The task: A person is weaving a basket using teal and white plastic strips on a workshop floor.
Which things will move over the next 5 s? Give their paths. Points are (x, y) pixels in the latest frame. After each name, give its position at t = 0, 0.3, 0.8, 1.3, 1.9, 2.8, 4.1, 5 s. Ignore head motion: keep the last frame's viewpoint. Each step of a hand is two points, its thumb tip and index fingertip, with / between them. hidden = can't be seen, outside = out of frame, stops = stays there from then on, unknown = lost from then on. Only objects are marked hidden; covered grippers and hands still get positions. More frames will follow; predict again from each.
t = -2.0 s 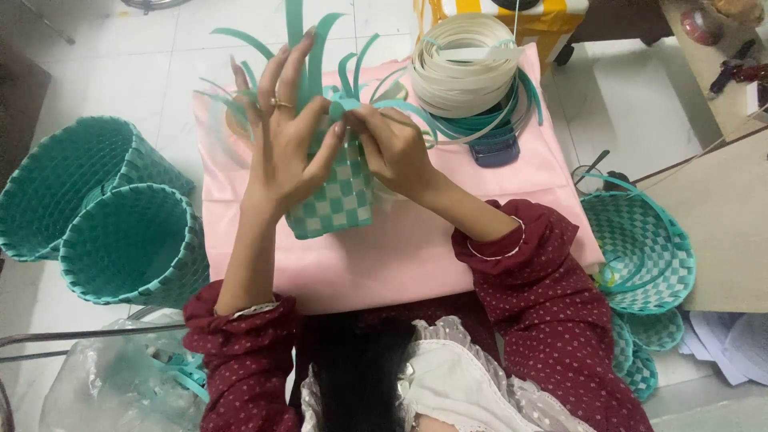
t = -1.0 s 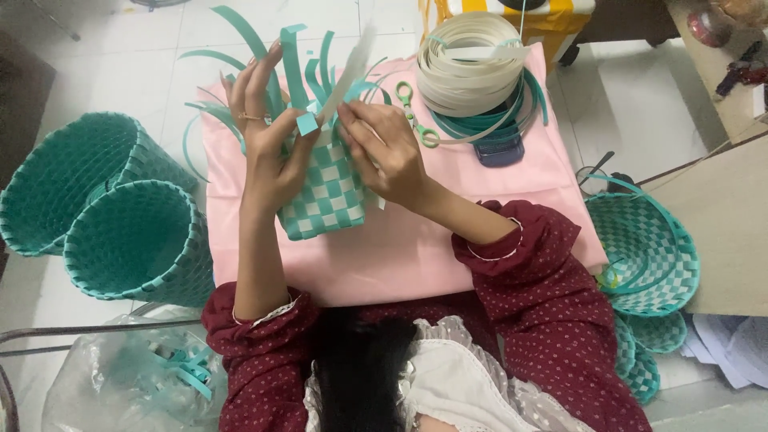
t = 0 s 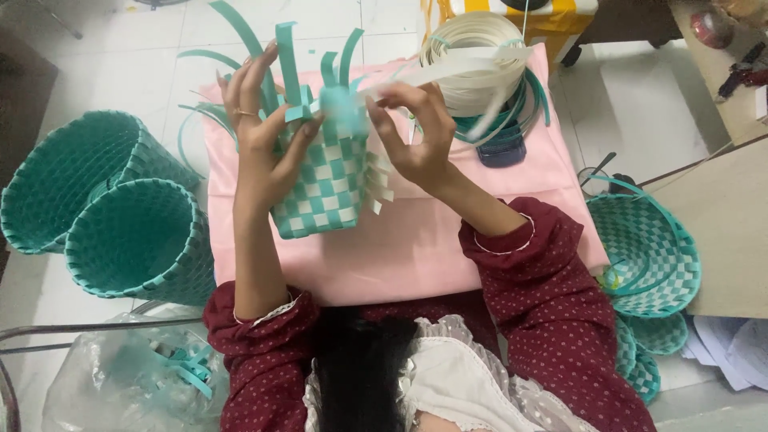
teal and white half-woven basket: (320, 166) (318, 165) (313, 162) (318, 162) (325, 147) (335, 156) (339, 153) (342, 148)
white plastic weaving strip: (438, 68) (433, 72) (440, 91) (441, 104) (412, 93) (409, 115) (417, 126) (312, 62)
left hand: (320, 115)/(313, 125) (315, 116)/(297, 136) (321, 107)/(303, 138) (331, 104)/(323, 130) (311, 100)/(308, 112) (308, 119)/(306, 136) (305, 112)/(305, 130) (305, 114)/(304, 118)
right hand: (373, 107)/(379, 97) (353, 111)/(361, 104) (352, 115)/(355, 95) (356, 113)/(361, 109) (364, 110)/(360, 71) (342, 131)/(342, 105) (340, 128)/(342, 133) (340, 115)/(311, 103)

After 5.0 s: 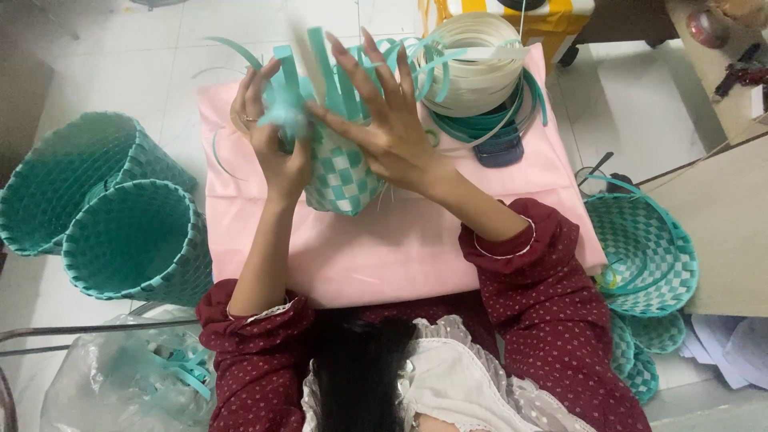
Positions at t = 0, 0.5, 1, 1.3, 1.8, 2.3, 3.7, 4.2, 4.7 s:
white plastic weaving strip: (310, 62) (430, 87) (445, 115) (426, 113) (436, 109) (443, 113) (420, 117) (407, 121) (389, 70)
left hand: (303, 115)/(302, 119) (324, 115)/(317, 123) (310, 105)/(277, 66) (315, 107)/(292, 88) (319, 129)/(317, 135) (336, 123)/(315, 132) (320, 111)/(314, 125) (311, 104)/(272, 67) (311, 102)/(268, 64)
right hand: (338, 116)/(309, 104) (342, 123)/(330, 119) (391, 152)/(361, 114) (408, 149)/(388, 125) (357, 134)/(345, 131) (361, 142)/(358, 131) (347, 117)/(388, 42) (349, 119)/(362, 96) (353, 118)/(339, 102)

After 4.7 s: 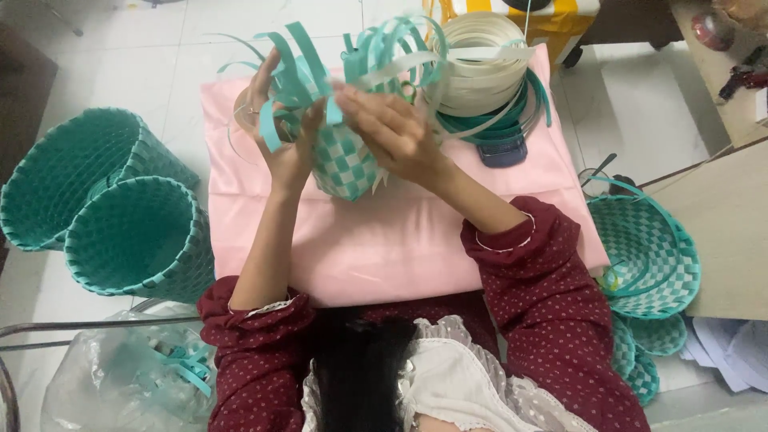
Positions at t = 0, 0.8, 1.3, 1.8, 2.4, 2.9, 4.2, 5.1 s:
white plastic weaving strip: (396, 67) (402, 56) (412, 69) (408, 64) (408, 50) (350, 93) (412, 63) (387, 56)
left hand: (317, 98)/(274, 60) (309, 100)/(301, 124) (314, 101)/(295, 126) (313, 104)/(304, 121) (302, 96)/(291, 120) (307, 96)/(295, 120) (295, 102)/(277, 103) (297, 105)/(280, 111)
right hand: (358, 115)/(345, 99) (364, 94)/(358, 64) (368, 91)/(370, 73) (365, 89)/(364, 66) (351, 114)/(365, 90) (373, 84)/(371, 81) (376, 87)/(368, 67) (375, 88)/(380, 80)

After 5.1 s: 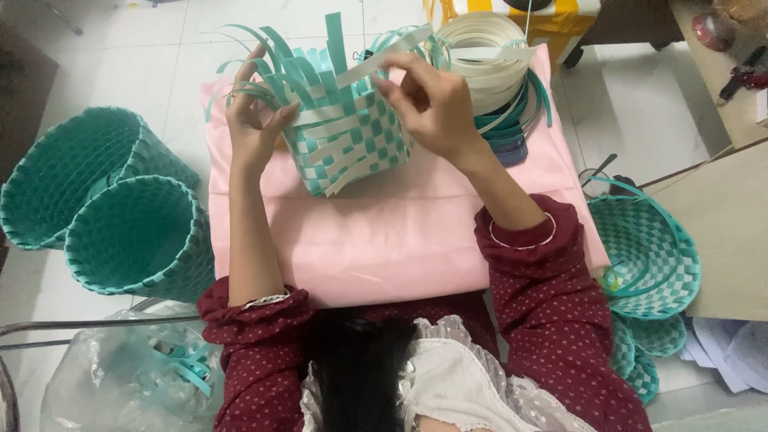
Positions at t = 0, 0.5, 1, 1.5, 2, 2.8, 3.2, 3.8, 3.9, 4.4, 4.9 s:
white plastic weaving strip: (386, 55) (428, 84) (431, 86) (424, 77) (375, 107) (368, 113) (367, 115) (403, 87) (404, 81) (375, 58) (391, 91)
left hand: (297, 104)/(280, 110) (298, 104)/(246, 54) (310, 151)/(296, 146) (346, 122)/(300, 92) (352, 121)/(322, 96) (353, 125)/(326, 102) (352, 126)/(328, 104) (347, 121)/(312, 93) (348, 122)/(311, 93) (341, 117)/(306, 92) (340, 115)/(304, 90)
right hand: (374, 87)/(380, 79) (364, 101)/(365, 94) (364, 112)/(362, 104) (369, 106)/(354, 95) (349, 114)/(356, 87) (365, 146)/(379, 117) (367, 152)/(386, 113) (385, 121)/(382, 106) (385, 123)/(379, 107) (353, 91)/(372, 113) (355, 107)/(361, 102)

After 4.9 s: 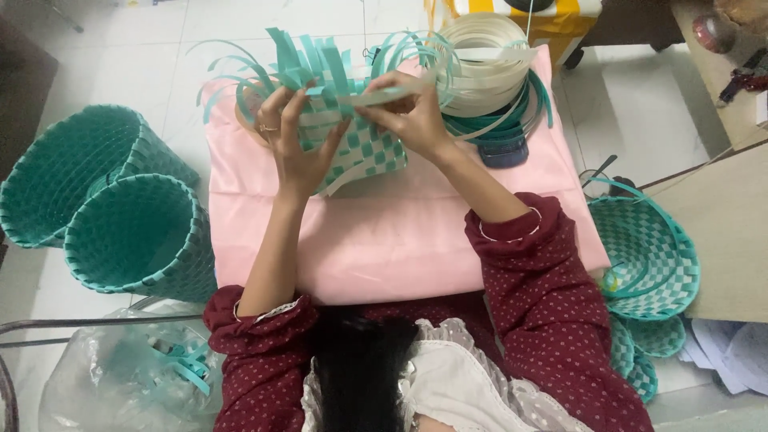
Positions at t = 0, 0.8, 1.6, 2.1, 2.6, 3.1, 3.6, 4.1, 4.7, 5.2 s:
white plastic weaving strip: (394, 91) (412, 84) (443, 81) (450, 94) (451, 79) (451, 81) (452, 78) (447, 75) (430, 87) (416, 99)
left hand: (343, 114)/(307, 89) (349, 119)/(312, 91) (344, 126)/(312, 97) (351, 145)/(340, 131) (352, 124)/(279, 93) (345, 119)/(289, 79) (344, 114)/(266, 76) (338, 118)/(266, 86) (337, 119)/(272, 90) (336, 130)/(268, 85)
right hand: (357, 107)/(364, 101) (387, 121)/(369, 103) (361, 103)/(370, 97) (360, 111)/(367, 100) (358, 116)/(363, 85) (356, 111)/(366, 84) (356, 107)/(365, 80) (356, 112)/(368, 73) (381, 115)/(391, 83) (398, 98)/(409, 92)

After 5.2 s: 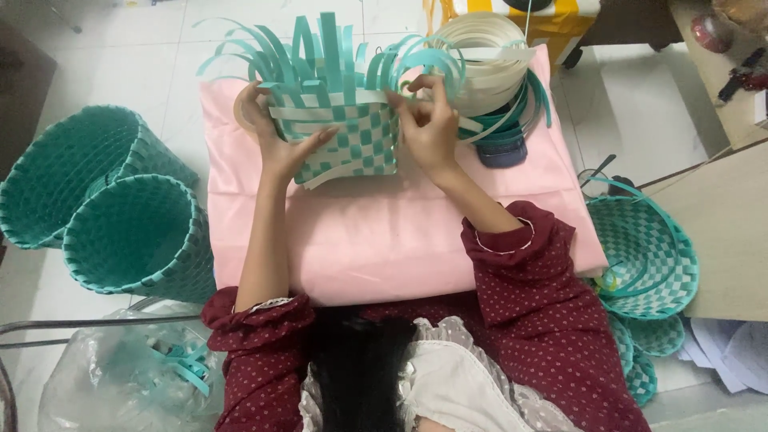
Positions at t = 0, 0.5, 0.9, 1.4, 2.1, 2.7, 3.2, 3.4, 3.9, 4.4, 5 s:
white plastic weaving strip: (414, 98) (430, 72) (426, 123) (438, 135) (409, 73) (412, 82) (382, 97) (379, 91) (378, 99) stops
left hand: (334, 129)/(266, 84) (338, 134)/(272, 91) (336, 131)/(272, 87) (337, 132)/(271, 88) (338, 137)/(274, 89) (335, 132)/(274, 87) (334, 132)/(270, 86) (334, 131)/(275, 88) (337, 131)/(274, 86) (328, 135)/(273, 80) (374, 129)/(362, 99)
right hand: (396, 97)/(407, 91) (415, 82)/(419, 86) (403, 120)/(407, 114) (395, 108)/(381, 85) (381, 128)/(390, 120) (394, 99)/(391, 84) (390, 107)/(393, 86) (387, 106)/(391, 92) (378, 117)/(393, 95) (367, 124)/(388, 98) (375, 124)/(384, 104)

